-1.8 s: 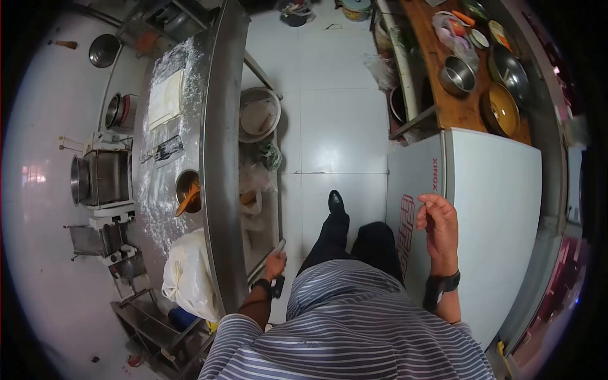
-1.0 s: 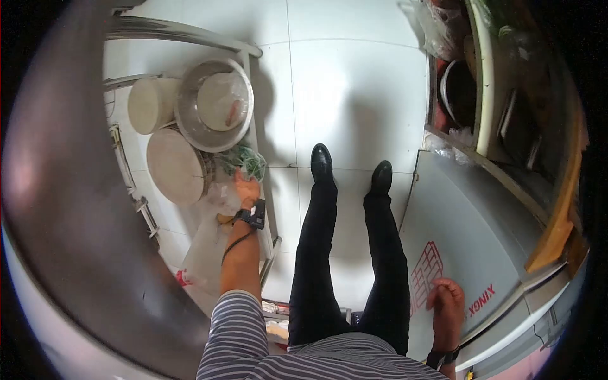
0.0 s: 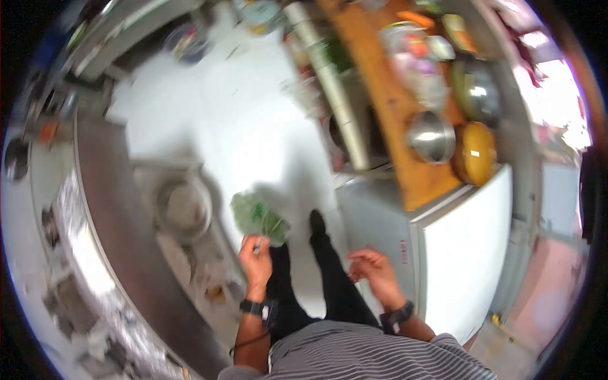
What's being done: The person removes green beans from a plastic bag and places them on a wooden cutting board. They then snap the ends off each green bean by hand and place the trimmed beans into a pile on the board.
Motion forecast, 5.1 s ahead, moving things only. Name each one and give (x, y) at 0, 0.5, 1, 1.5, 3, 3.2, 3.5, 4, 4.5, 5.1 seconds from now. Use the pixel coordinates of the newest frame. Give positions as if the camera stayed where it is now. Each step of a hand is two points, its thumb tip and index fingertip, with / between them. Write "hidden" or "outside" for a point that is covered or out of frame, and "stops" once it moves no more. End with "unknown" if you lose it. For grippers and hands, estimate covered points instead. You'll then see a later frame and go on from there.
clear plastic bag of green vegetables: (258, 218) (419, 185) (410, 72) outside outside outside outside outside outside (370, 2)
left hand: (265, 241)/(263, 242) (437, 210)/(448, 211) (444, 36)/(454, 41) outside outside outside outside outside outside outside
right hand: (358, 261)/(350, 257) (451, 232)/(437, 218) (447, 99)/(444, 90) outside outside outside/(406, 2) (416, 3)/(409, 1) outside outside (359, 7)/(375, 4)

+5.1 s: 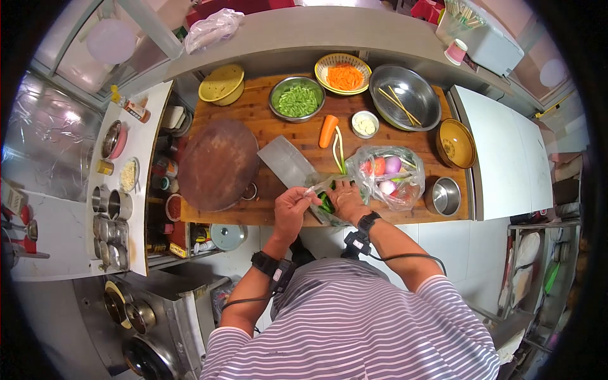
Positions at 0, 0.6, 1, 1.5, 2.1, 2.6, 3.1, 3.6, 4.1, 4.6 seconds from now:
clear plastic bag of green vegetables: (333, 199) (335, 200) (340, 202) (338, 201) (338, 203) (343, 200) (345, 198) (346, 201) (345, 199) (349, 195)
bunch of long green peppers: hidden hidden hidden hidden hidden (339, 196) (343, 195) (355, 195) (357, 193) (363, 187)
left hand: (309, 198)/(314, 195) (304, 200)/(308, 197) (307, 198)/(312, 196) (310, 194)/(315, 193) (311, 194)/(315, 194) (312, 191)/(317, 192) (308, 189)/(313, 186) (301, 185)/(304, 180) (301, 178)/(303, 173) (300, 172)/(301, 166)
right hand: (336, 211)/(328, 188) (338, 210)/(333, 191) (347, 216)/(346, 191) (345, 212)/(349, 193) (347, 212)/(350, 192) (357, 207)/(356, 191) (363, 204)/(359, 191) (371, 202)/(366, 187) (374, 197)/(372, 184) (381, 193)/(373, 178)

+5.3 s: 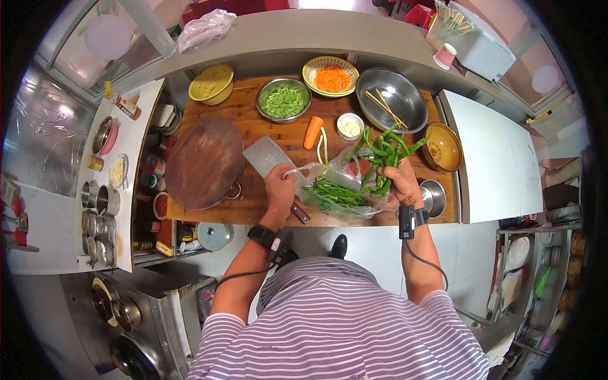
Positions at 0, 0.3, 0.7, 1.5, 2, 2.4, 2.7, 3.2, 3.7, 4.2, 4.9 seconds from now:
bunch of long green peppers: (385, 155) (374, 154) (334, 134) (309, 153) (279, 168) (264, 181) (275, 187) (310, 192) (276, 200) (249, 212) (247, 209)
curved green pepper: hidden hidden hidden hidden (342, 181) (342, 193) (368, 175) (339, 170) (286, 191) (254, 200) (251, 197)
left hand: (294, 175)/(290, 163) (343, 171)/(339, 139) (358, 151)/(349, 129) (314, 136)/(322, 132) (276, 151)/(280, 152) (263, 169)/(269, 167) (277, 178)/(285, 173) (318, 192)/(331, 171) (280, 199)/(292, 184) (248, 209)/(258, 196) (246, 208)/(255, 195)
right hand: (380, 171)/(377, 146) (371, 170)/(367, 141) (340, 149)/(341, 131) (333, 157)/(327, 131) (352, 188)/(350, 185) (346, 195)/(345, 190) (367, 174)/(364, 171) (340, 173)/(346, 169) (354, 173)/(353, 173) (348, 209)/(352, 204) (359, 201)/(363, 200)

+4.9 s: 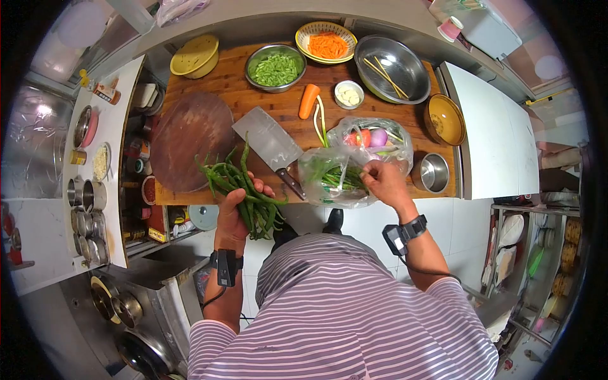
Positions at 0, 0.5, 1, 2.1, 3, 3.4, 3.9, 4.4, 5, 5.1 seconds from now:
bunch of long green peppers: (243, 193) (247, 198) (233, 216) (211, 368) (190, 271) (257, 215) (280, 180) (249, 181) (259, 179) (261, 178)
curved green pepper: (247, 179) (250, 182) (231, 199) (204, 366) hidden hidden hidden hidden hidden hidden
blemished green pepper: (355, 173) (389, 163) (415, 159) (184, 297) hidden hidden hidden hidden hidden hidden
left hand: (242, 192)/(251, 176) (246, 196)/(254, 179) (228, 218)/(236, 199) (210, 370)/(206, 362) (187, 280)/(183, 264) (270, 214)/(262, 195) (296, 183)/(292, 170) (261, 184)/(260, 167) (269, 180)/(269, 164) (271, 180)/(270, 164)
right hand: (364, 176)/(368, 175) (418, 169)/(414, 169) (449, 168)/(441, 168) (185, 294)/(186, 292) (299, 234)/(299, 228) (378, 194)/(374, 186) (350, 173)/(346, 168) (343, 171)/(342, 167) (352, 161)/(351, 151) (353, 163)/(352, 154)

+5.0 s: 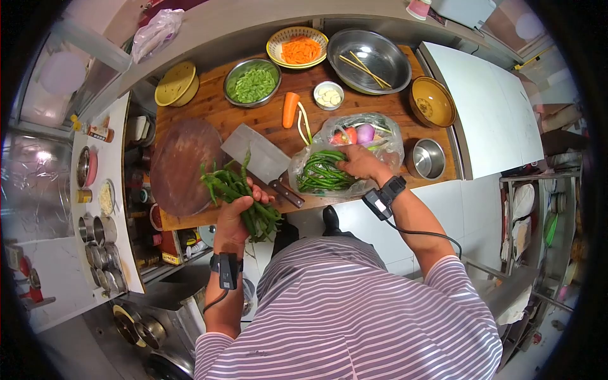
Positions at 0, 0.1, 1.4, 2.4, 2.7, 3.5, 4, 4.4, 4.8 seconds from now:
bunch of long green peppers: (242, 199) (244, 198) hidden (190, 213) (165, 194) (208, 173) (243, 158) (232, 162) (232, 162)
cleaver with a wooden handle: (257, 156) (257, 156) (257, 156) (254, 154) (266, 155) (277, 130) stops
right hand: (338, 164)/(336, 153) (339, 165)/(338, 156) (334, 179)/(332, 162) (277, 205)/(271, 196) (272, 191)/(277, 177) (261, 169)/(267, 164) (274, 165)/(277, 159) (256, 160)/(260, 159) (252, 162)/(258, 164)

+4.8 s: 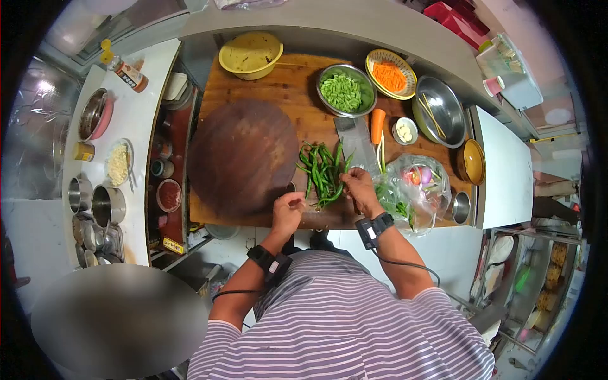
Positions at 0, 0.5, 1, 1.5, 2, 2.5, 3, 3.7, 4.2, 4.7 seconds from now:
long green pepper: (342, 180) (344, 187) (340, 196) (331, 208) (326, 206) (342, 162) hidden hidden hidden hidden
long green pepper: hidden hidden hidden hidden hidden hidden (341, 153) (340, 176) (342, 201) (349, 213)
left hand: (303, 204)/(303, 196) (313, 191)/(313, 175) (323, 196)/(329, 187) (318, 215)/(319, 210) (318, 208)/(320, 204) (304, 196)/(314, 196) (291, 194)/(298, 197) (329, 178)/(324, 177) (333, 201)/(328, 200) (336, 220)/(330, 223)
right hand: (339, 176)/(342, 179) (344, 188)/(343, 181) (344, 202)/(342, 192) (332, 213)/(336, 211) (331, 207)/(330, 204) (334, 179)/(335, 175) (338, 158)/(345, 153) (350, 182)/(347, 171) (350, 205)/(347, 198) (354, 217)/(346, 208)

